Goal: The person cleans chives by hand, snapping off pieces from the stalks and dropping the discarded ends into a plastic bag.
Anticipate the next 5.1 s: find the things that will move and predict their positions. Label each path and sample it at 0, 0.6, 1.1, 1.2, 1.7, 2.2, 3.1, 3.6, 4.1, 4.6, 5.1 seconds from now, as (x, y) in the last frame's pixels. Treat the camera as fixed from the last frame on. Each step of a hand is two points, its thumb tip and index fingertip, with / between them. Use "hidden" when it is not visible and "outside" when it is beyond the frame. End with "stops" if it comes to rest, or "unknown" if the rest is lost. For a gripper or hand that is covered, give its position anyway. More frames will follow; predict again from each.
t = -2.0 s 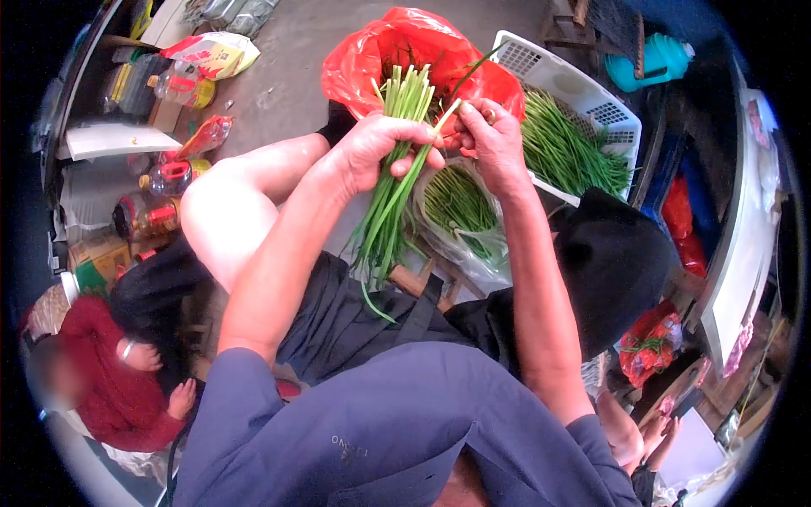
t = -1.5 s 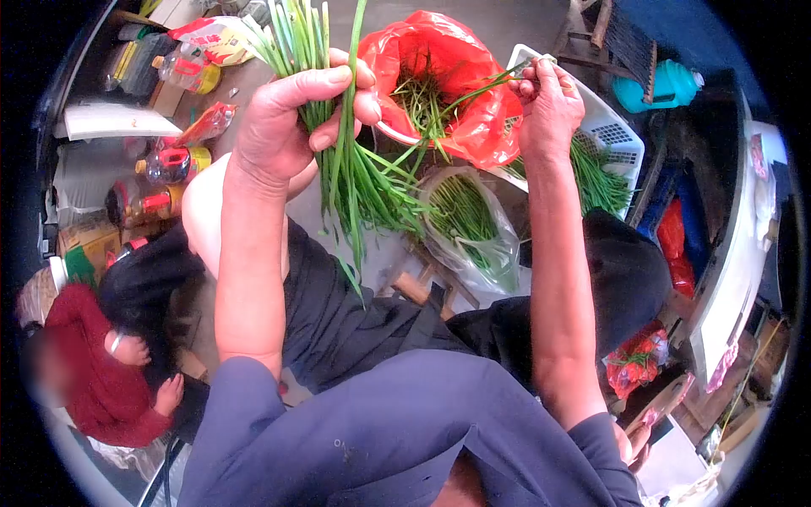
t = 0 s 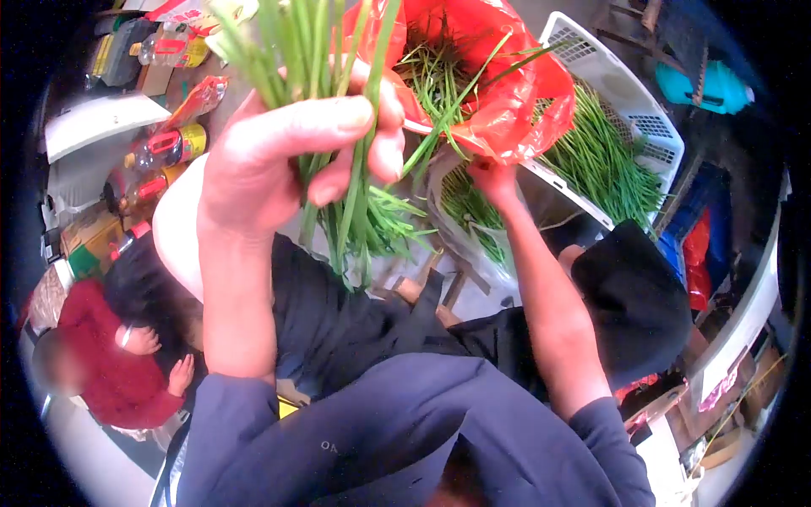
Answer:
bunch of green chives: (324, 133) (425, 207) (443, 209) (442, 212) (436, 204) (437, 202) (435, 198) (434, 197) (433, 192) (449, 205) (492, 220)
chive stalk: hidden (489, 241) (474, 236) (473, 238) (474, 237) (479, 245) (468, 239) (469, 231) (469, 221) hidden hidden
left hand: (358, 102)/(390, 110) (485, 210)/(483, 194) (504, 207)/(503, 187) (506, 206)/(504, 185) (493, 188)/(493, 179) (492, 184)/(493, 184) (484, 177)/(484, 176) (484, 177)/(484, 176) (479, 157)/(490, 170) (487, 158)/(500, 163) (528, 153)/(527, 167)
right hand: (470, 163)/(476, 154) (529, 172)/(524, 175) (553, 146)/(525, 154) (550, 146)/(517, 153) (507, 150)/(494, 164) (525, 135)/(510, 150) (497, 145)/(493, 161) (506, 130)/(497, 134) (494, 103)/(489, 111) (511, 129)/(502, 140) (466, 247)/(461, 233)

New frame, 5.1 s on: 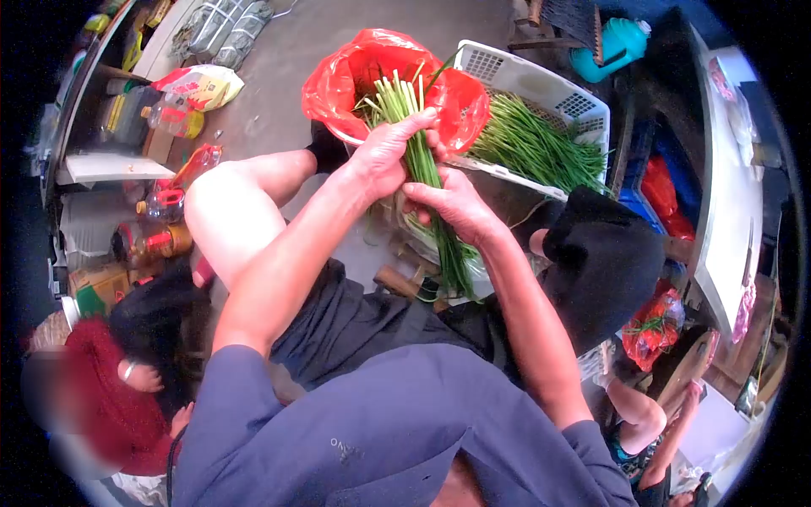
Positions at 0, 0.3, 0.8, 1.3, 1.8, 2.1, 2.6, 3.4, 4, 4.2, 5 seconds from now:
bunch of green chives: (424, 171) (526, 136) (551, 138) (542, 137) stops
chive stalk: hidden hidden hidden hidden hidden hidden hidden (433, 189) (434, 184) (431, 186) (425, 171)
left hand: (427, 111)/(434, 124) (431, 99)/(436, 102) (416, 76)/(418, 79) (402, 86)/(406, 88) (378, 78)/(397, 79) (363, 28)/(374, 27) (361, 37)/(371, 36) (441, 158)/(450, 157) (443, 151)/(451, 159) (440, 150)/(448, 158) (431, 142)/(440, 150)
right hand: (408, 190)/(405, 189) (500, 128)/(501, 129) (550, 138)/(557, 133) (533, 143)/(540, 144) (447, 219)/(455, 219) (426, 199)/(431, 193) (417, 200)/(423, 192) (457, 126)/(460, 139) (471, 109)/(461, 124) (454, 115)/(449, 134) (460, 109)/(453, 126)

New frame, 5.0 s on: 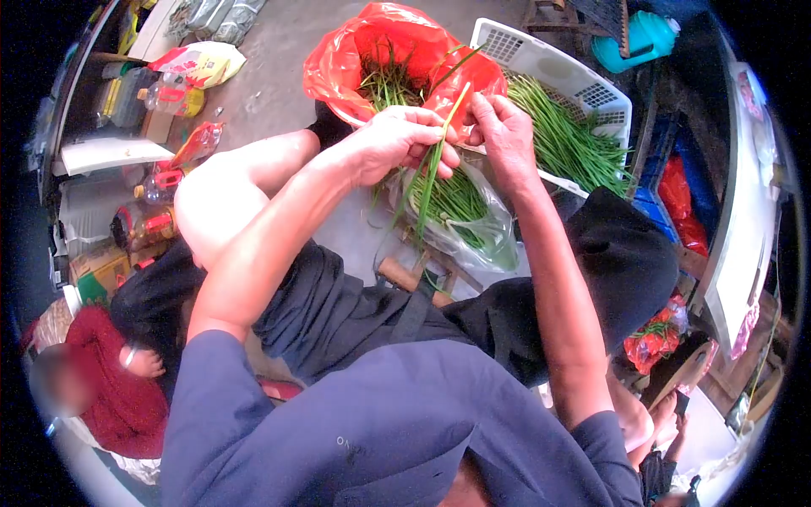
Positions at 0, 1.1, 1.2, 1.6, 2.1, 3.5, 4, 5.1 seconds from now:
chive stalk: (435, 162) (410, 161) (410, 161) (405, 162) (370, 109) (357, 101) (402, 156) (402, 147)
chive stalk: hidden hidden hidden hidden hidden (445, 189) (450, 185) (423, 185)
left hand: (443, 131)/(452, 140) (444, 121)/(451, 138) (444, 122)/(449, 138) (437, 126)/(442, 142) (394, 68)/(399, 72) (392, 62)/(401, 66) (453, 136)/(455, 137) (445, 126)/(446, 132)
right hand: (477, 95)/(468, 113) (484, 89)/(475, 100) (472, 88)/(464, 96) (475, 90)/(467, 99) (440, 98)/(438, 100) (439, 164)/(447, 168) (475, 104)/(471, 118) (476, 93)/(465, 105)

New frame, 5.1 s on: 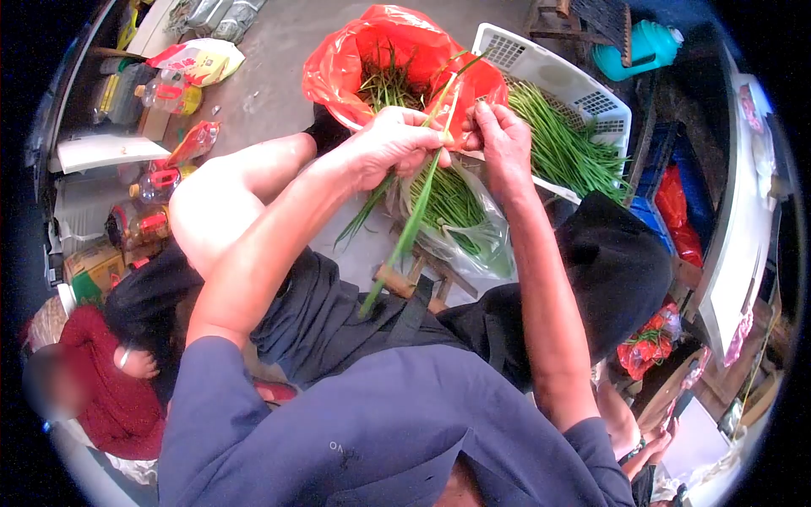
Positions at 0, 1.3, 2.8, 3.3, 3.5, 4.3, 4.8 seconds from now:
chive stalk: (403, 157) (408, 155) (373, 105) (376, 103) (366, 107) (397, 171) (401, 166)
chive stalk: (423, 196) (406, 184) (382, 105) (384, 102) (379, 100) (413, 165) (413, 157)
chive stalk: hidden hidden hidden hidden hidden (440, 192) (420, 180)
left hand: (447, 138)/(448, 143) (437, 134)/(446, 142) (388, 69)/(404, 76) (388, 70)/(405, 76) (384, 57)/(401, 67) (452, 156)/(450, 156) (442, 144)/(445, 154)
right hand: (479, 103)/(467, 115) (452, 105)/(442, 125) (421, 181)/(426, 174) (419, 184)/(424, 179) (435, 181)/(438, 181) (469, 125)/(466, 132) (484, 116)/(469, 128)

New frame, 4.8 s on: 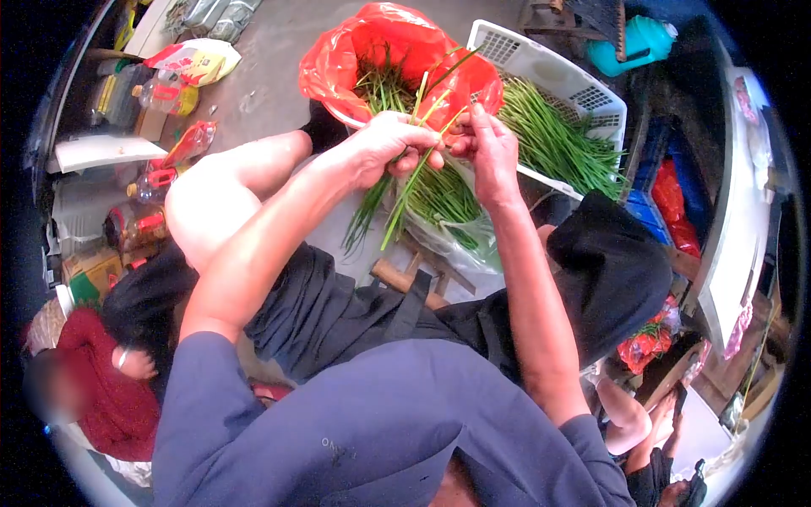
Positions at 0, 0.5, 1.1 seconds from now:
chive stalk: (416, 172) (403, 210) (403, 179)
right hand: (479, 108)/(464, 120) (456, 111)/(447, 133) (474, 119)/(463, 136)

